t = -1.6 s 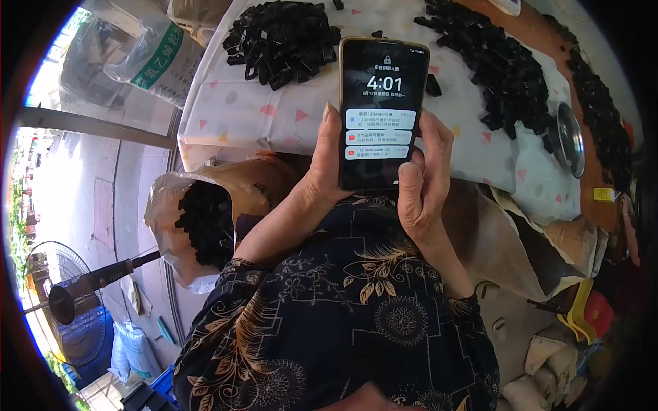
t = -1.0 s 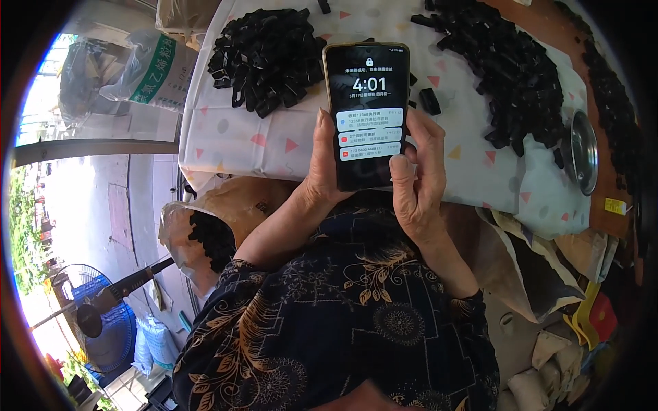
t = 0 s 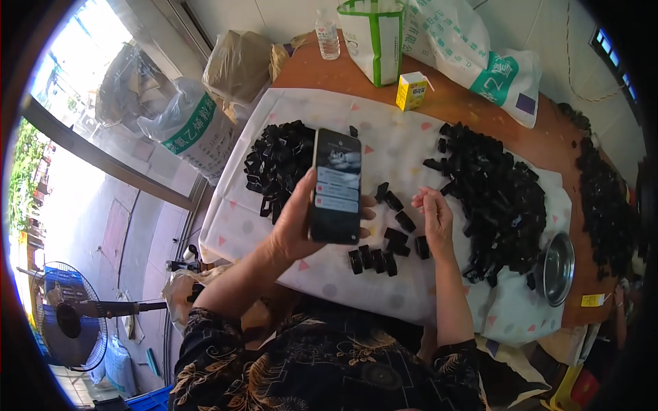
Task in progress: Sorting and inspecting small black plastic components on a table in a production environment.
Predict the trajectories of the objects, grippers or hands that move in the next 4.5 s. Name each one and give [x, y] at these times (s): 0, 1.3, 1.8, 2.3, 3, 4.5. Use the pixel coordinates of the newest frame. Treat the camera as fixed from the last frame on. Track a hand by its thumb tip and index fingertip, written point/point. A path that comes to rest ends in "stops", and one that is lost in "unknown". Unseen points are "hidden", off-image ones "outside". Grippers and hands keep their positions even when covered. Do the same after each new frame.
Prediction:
black plastic clip frame: [381, 192] [381, 192] [381, 192] [381, 192] [386, 182] [393, 202]
left hand: [310, 164]/[358, 176] [379, 21]/[377, 21] [384, 33]/[374, 35] [411, 103]/[411, 90] [380, 184]/[384, 169] [391, 211]/[393, 194]
right hand: [428, 196]/[418, 190] [405, 222]/[405, 210] [403, 220]/[403, 208] [423, 193]/[416, 187] [398, 206]/[398, 193] [409, 207]/[402, 201]

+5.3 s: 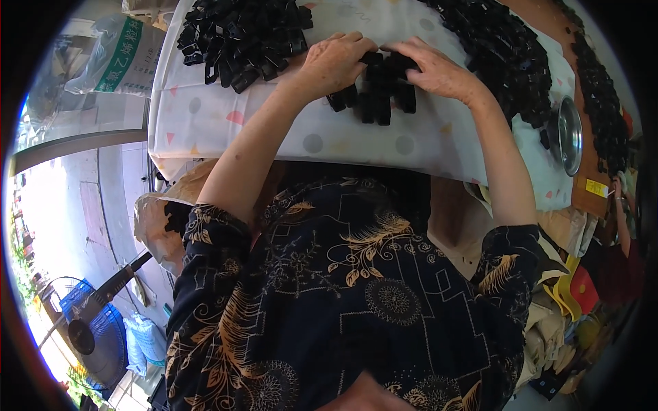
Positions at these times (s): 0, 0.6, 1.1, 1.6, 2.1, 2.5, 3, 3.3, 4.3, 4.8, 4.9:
handful of black plastic clips: [343, 97] [349, 95] [349, 97] [178, 207] hidden hidden hidden hidden hidden hidden hidden
handful of black plastic clips: [401, 66] [405, 60] [401, 102] [217, 191] hidden hidden hidden hidden hidden hidden hidden
handful of black plastic clips: [374, 103] [374, 103] [374, 103] [374, 103] [374, 103] [380, 100] [314, 124] [186, 243] hidden hidden hidden
pile of black plastic clip frames: [244, 37] [244, 37] [244, 37] [244, 37] [244, 37] [244, 37] [244, 37] [244, 37] [263, 26] [280, 17] [281, 15]
left hand: [361, 65]/[372, 49] [357, 111]/[359, 74] [348, 113]/[356, 87] [197, 207]/[184, 190] [295, 158]/[287, 124] [367, 93]/[385, 74] [310, 133]/[316, 97] [199, 245]/[179, 221] [244, 23]/[227, 8] [290, 19]/outside [295, 19]/outside
right hand: [414, 73]/[387, 46] [406, 70]/[393, 53] [403, 106]/[395, 83] [218, 202]/[193, 194] [367, 124]/[374, 87] [361, 116]/[376, 81] [309, 141]/[291, 123] [211, 245]/[182, 244] [287, 23]/outside [449, 6]/outside [449, 8]/outside

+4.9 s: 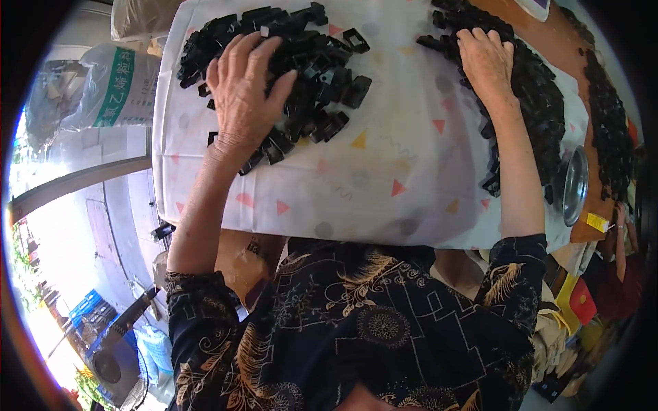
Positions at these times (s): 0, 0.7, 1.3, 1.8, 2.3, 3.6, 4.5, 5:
pile of black plastic clip frames: [276, 85] [274, 134] stops
black plastic clip frame: hidden [391, 181] [382, 199] [366, 190] [391, 200] stops
black plastic clip insert: hidden [433, 129] [422, 171] [373, 195] [395, 201] stops
black plastic clip frame: hidden hidden hidden hidden [331, 116] [377, 133] [387, 180] [387, 180]
black plastic clip insert: hidden hidden hidden hidden hidden [387, 142] [390, 180] [390, 180]
black plastic clip frame: hidden hidden hidden hidden hidden hidden [359, 77] [400, 138]
left hand: [292, 76]/[279, 43] [370, 162]/[377, 152] [367, 182]/[369, 161] [368, 182]/[370, 162] [349, 166]/[349, 134] [373, 141]/[371, 118] [342, 80]/[341, 58] [385, 106]/[395, 92]
right hand: [462, 44]/[463, 32] [432, 118]/[431, 102] [429, 165]/[428, 153] [394, 178]/[386, 172] [411, 168]/[400, 153] [407, 137]/[392, 124] [483, 176]/[476, 159] [445, 159]/[447, 153]

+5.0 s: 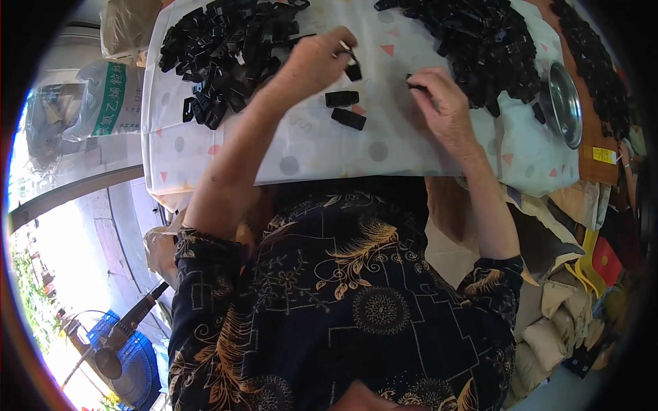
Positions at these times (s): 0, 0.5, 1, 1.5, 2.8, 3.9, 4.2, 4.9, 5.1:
black plastic clip frame: [352, 66] [365, 76] [363, 79] [372, 94] stops
black plastic clip insert: [415, 82] [403, 79] [368, 74] [375, 96] stops
black plastic clip frame: hidden hidden hidden hidden [371, 66] [381, 76] stops
black plastic clip frame: hidden hidden hidden hidden hidden [309, 14] [348, 34] [372, 54] [370, 58]
left hand: [344, 55]/[351, 41] [353, 80]/[373, 58] [362, 89]/[366, 72] [323, 64]/[324, 35] [362, 76]/[366, 59] [303, 4]/outside [347, 30]/[350, 24] [365, 60]/[373, 46] [361, 67]/[366, 37]
right hand: [415, 91]/[412, 82] [413, 89]/[411, 79] [389, 94]/[382, 81] [409, 117]/[400, 97] [397, 74]/[389, 60] [478, 99]/[486, 79] [450, 93]/[453, 89] [421, 106]/[424, 95] [428, 104]/[430, 92]

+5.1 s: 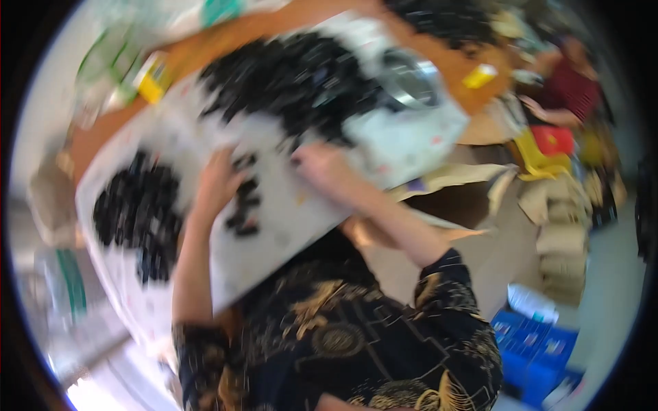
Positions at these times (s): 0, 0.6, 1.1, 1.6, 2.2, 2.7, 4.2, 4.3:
black plastic clip insert: [296, 160] [256, 156] [245, 166] hidden hidden hidden hidden hidden
handful of black plastic clips: hidden hidden hidden [241, 206] [246, 201] [250, 202] [214, 204] [211, 206]
left hand: [242, 173]/[233, 146] [254, 169]/[249, 154] [242, 174]/[239, 160] [232, 192]/[229, 171] [261, 207]/[234, 171] [258, 206]/[236, 174] [204, 197]/[201, 184] [197, 201]/[196, 188]
right hand: [303, 170]/[299, 160] [271, 159]/[260, 151] [256, 174]/[251, 165] [245, 202]/[241, 180] [242, 190]/[241, 180] [245, 187]/[244, 177] [211, 197]/[209, 190] [209, 199]/[206, 193]

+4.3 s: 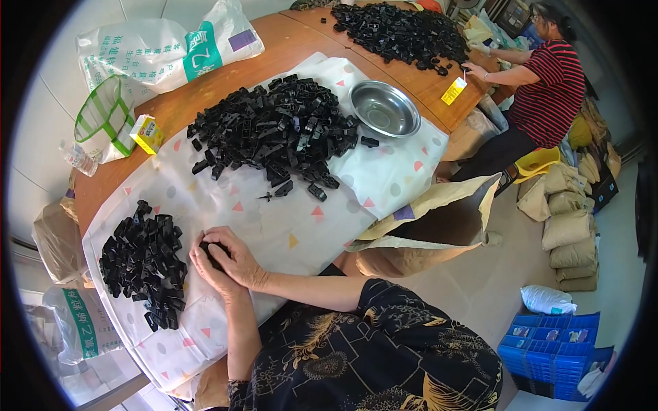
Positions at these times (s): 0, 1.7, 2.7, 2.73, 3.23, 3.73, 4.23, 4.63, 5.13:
pile of black plastic clip frames: [143, 264] [143, 264] [159, 255] [161, 254] [164, 273] stops
black plastic clip frame: hidden hidden hidden hidden [229, 241] [232, 240] [261, 245] [275, 255] [270, 250]
black plastic clip insert: hidden hidden hidden hidden [323, 183] [302, 214] [301, 208] [298, 206] [273, 248]
left hand: [200, 250]/[198, 238] [161, 336]/[137, 330] [169, 239]/[147, 224] [179, 240]/[156, 223] [221, 260]/[204, 244] [222, 242]/[222, 230] [266, 265]/[270, 249] [263, 257]/[274, 234] [269, 256]/[264, 244]
right hand: [211, 248]/[208, 242] [235, 250]/[232, 251] [247, 253]/[243, 251] [253, 249]/[248, 247] [328, 186]/[321, 177] [302, 217]/[294, 206] [303, 211]/[295, 200] [304, 207]/[297, 198] [282, 249]/[271, 242]

